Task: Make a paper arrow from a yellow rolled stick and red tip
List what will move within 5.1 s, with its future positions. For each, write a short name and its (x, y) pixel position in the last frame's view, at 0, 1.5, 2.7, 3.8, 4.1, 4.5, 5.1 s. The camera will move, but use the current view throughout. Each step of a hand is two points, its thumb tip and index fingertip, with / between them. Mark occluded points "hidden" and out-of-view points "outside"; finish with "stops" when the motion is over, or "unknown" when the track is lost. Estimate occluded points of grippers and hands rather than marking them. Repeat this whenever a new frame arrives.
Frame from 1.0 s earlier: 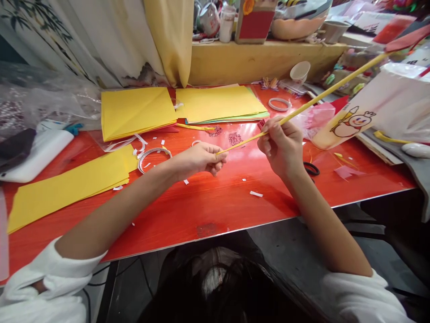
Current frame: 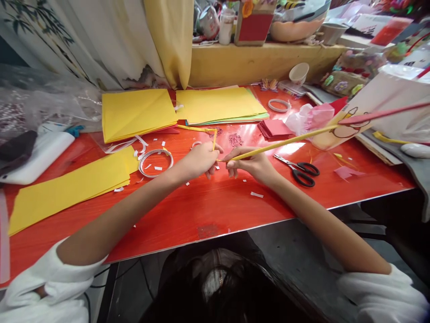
yellow rolled paper arrow with red tip: (309, 135) (220, 144) (212, 79) (199, 66) (196, 72) (197, 93) (213, 114)
black-handled scissors: (298, 169) (298, 169) (298, 169) (273, 150) (243, 143) (233, 131) (234, 145)
left hand: (218, 155)/(223, 156) (223, 129)/(224, 134) (167, 102)/(171, 116) (174, 90)/(183, 101) (179, 84)/(190, 100) (187, 99)/(193, 107) (208, 120)/(202, 135)
right hand: (229, 164)/(226, 163) (221, 166)/(215, 169) (302, 143)/(291, 141) (272, 162)/(265, 148) (245, 160)/(235, 136) (232, 145)/(223, 124) (221, 151)/(219, 149)

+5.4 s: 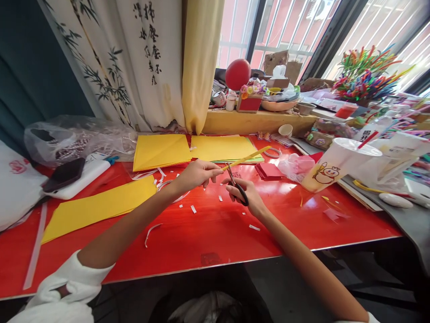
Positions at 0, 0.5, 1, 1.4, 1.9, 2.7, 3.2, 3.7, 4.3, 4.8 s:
yellow rolled paper arrow with red tip: (224, 168) (224, 169) (225, 173) (225, 173) (226, 176) (226, 179) (194, 193) (219, 201) (227, 207) (226, 207)
left hand: (224, 172)/(222, 178) (224, 172)/(224, 177) (226, 176)/(224, 181) (226, 177)/(224, 184) (229, 179)/(223, 188) (228, 183)/(229, 188) (219, 166)/(219, 172) (227, 169)/(228, 172) (231, 173)/(223, 179) (230, 175)/(221, 179)
right hand: (225, 186)/(223, 186) (227, 187)/(229, 192) (225, 189)/(227, 191) (225, 189)/(224, 191) (224, 191)/(226, 192) (224, 191)/(223, 193) (232, 188)/(240, 173) (229, 182)/(217, 190) (220, 184)/(212, 198) (222, 185)/(214, 200)

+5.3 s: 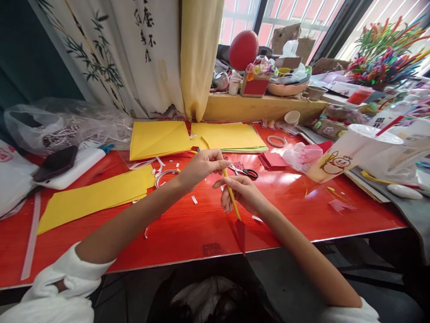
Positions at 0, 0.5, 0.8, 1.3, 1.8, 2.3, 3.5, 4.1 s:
yellow rolled paper arrow with red tip: (234, 201) (243, 205) (242, 204) (231, 210) (238, 217) (241, 195) (243, 207) (252, 219)
left hand: (232, 163)/(221, 169) (235, 168)/(227, 173) (234, 173)/(224, 177) (229, 176)/(220, 182) (234, 174)/(220, 180) (235, 166)/(226, 172) (237, 171)/(220, 179) (238, 179)/(224, 189)
right hand: (223, 178)/(212, 188) (228, 174)/(225, 193) (223, 178)/(222, 194) (220, 186)/(217, 196) (223, 183)/(227, 199) (226, 177)/(218, 188) (228, 184)/(216, 200) (226, 187)/(225, 212)

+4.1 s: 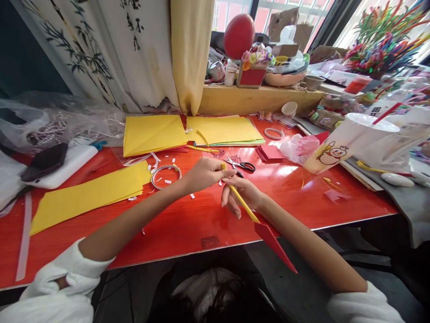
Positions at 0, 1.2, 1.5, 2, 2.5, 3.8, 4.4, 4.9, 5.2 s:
yellow rolled paper arrow with red tip: (249, 211) (239, 147) (236, 147) (220, 150) (218, 151) (217, 153) (220, 151) (221, 144) (208, 146)
left hand: (235, 172)/(220, 183) (236, 171)/(233, 178) (231, 164)/(225, 175) (226, 156)/(228, 164) (228, 161)/(220, 171) (230, 168)/(221, 173) (228, 165)/(222, 173) (228, 165)/(224, 176) (220, 161)/(222, 170)
right hand: (223, 180)/(222, 205) (233, 164)/(227, 167) (233, 164)/(233, 175) (223, 170)/(218, 178) (221, 174)/(217, 182) (217, 177)/(214, 185) (217, 184)/(220, 193) (222, 178)/(222, 180) (224, 175)/(226, 171)

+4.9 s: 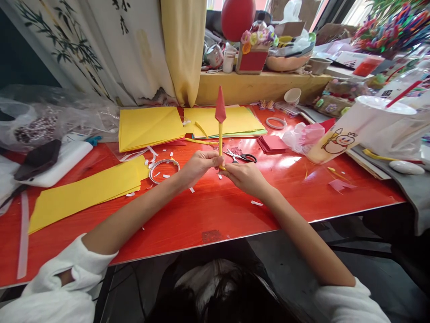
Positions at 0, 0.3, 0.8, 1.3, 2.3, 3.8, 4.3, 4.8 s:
yellow rolled paper arrow with red tip: (220, 135) (207, 138) (211, 146) (212, 147) (209, 141) (207, 135) (206, 139) (211, 136)
left hand: (227, 157)/(224, 169) (220, 154)/(222, 162) (227, 162)/(219, 172) (225, 165)/(218, 177) (222, 159)/(219, 169) (216, 138)/(219, 152) (227, 152)/(225, 150) (229, 155)/(225, 159)
right hand: (222, 171)/(222, 174) (224, 168)/(226, 164) (222, 178)/(213, 178) (222, 179)/(217, 179) (228, 162)/(223, 166) (226, 158)/(226, 161) (231, 152)/(228, 160) (224, 163)/(222, 172)

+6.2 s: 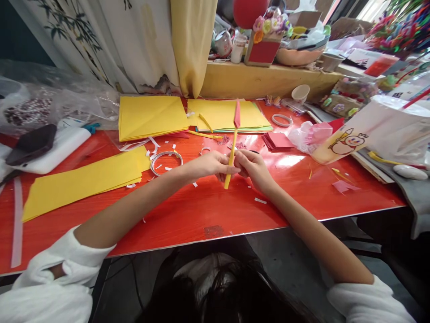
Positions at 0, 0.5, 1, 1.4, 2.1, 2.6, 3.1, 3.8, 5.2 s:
yellow rolled paper arrow with red tip: (233, 148) (247, 141) (246, 138) (250, 141) (249, 142) (255, 145) (249, 145) (249, 150) (245, 145)
left hand: (244, 170)/(234, 176) (247, 167)/(239, 178) (242, 168)/(237, 180) (246, 171)/(251, 171) (232, 166)/(238, 164) (227, 144)/(228, 152) (229, 149)/(227, 158) (228, 146)/(231, 141) (231, 160)/(231, 158)
right hand: (236, 153)/(231, 161) (235, 154)/(228, 161) (231, 160)/(229, 172) (244, 149)/(247, 170) (240, 148)/(235, 153) (245, 145)/(236, 151) (236, 153)/(232, 161) (235, 155)/(229, 159) (237, 151)/(232, 159)

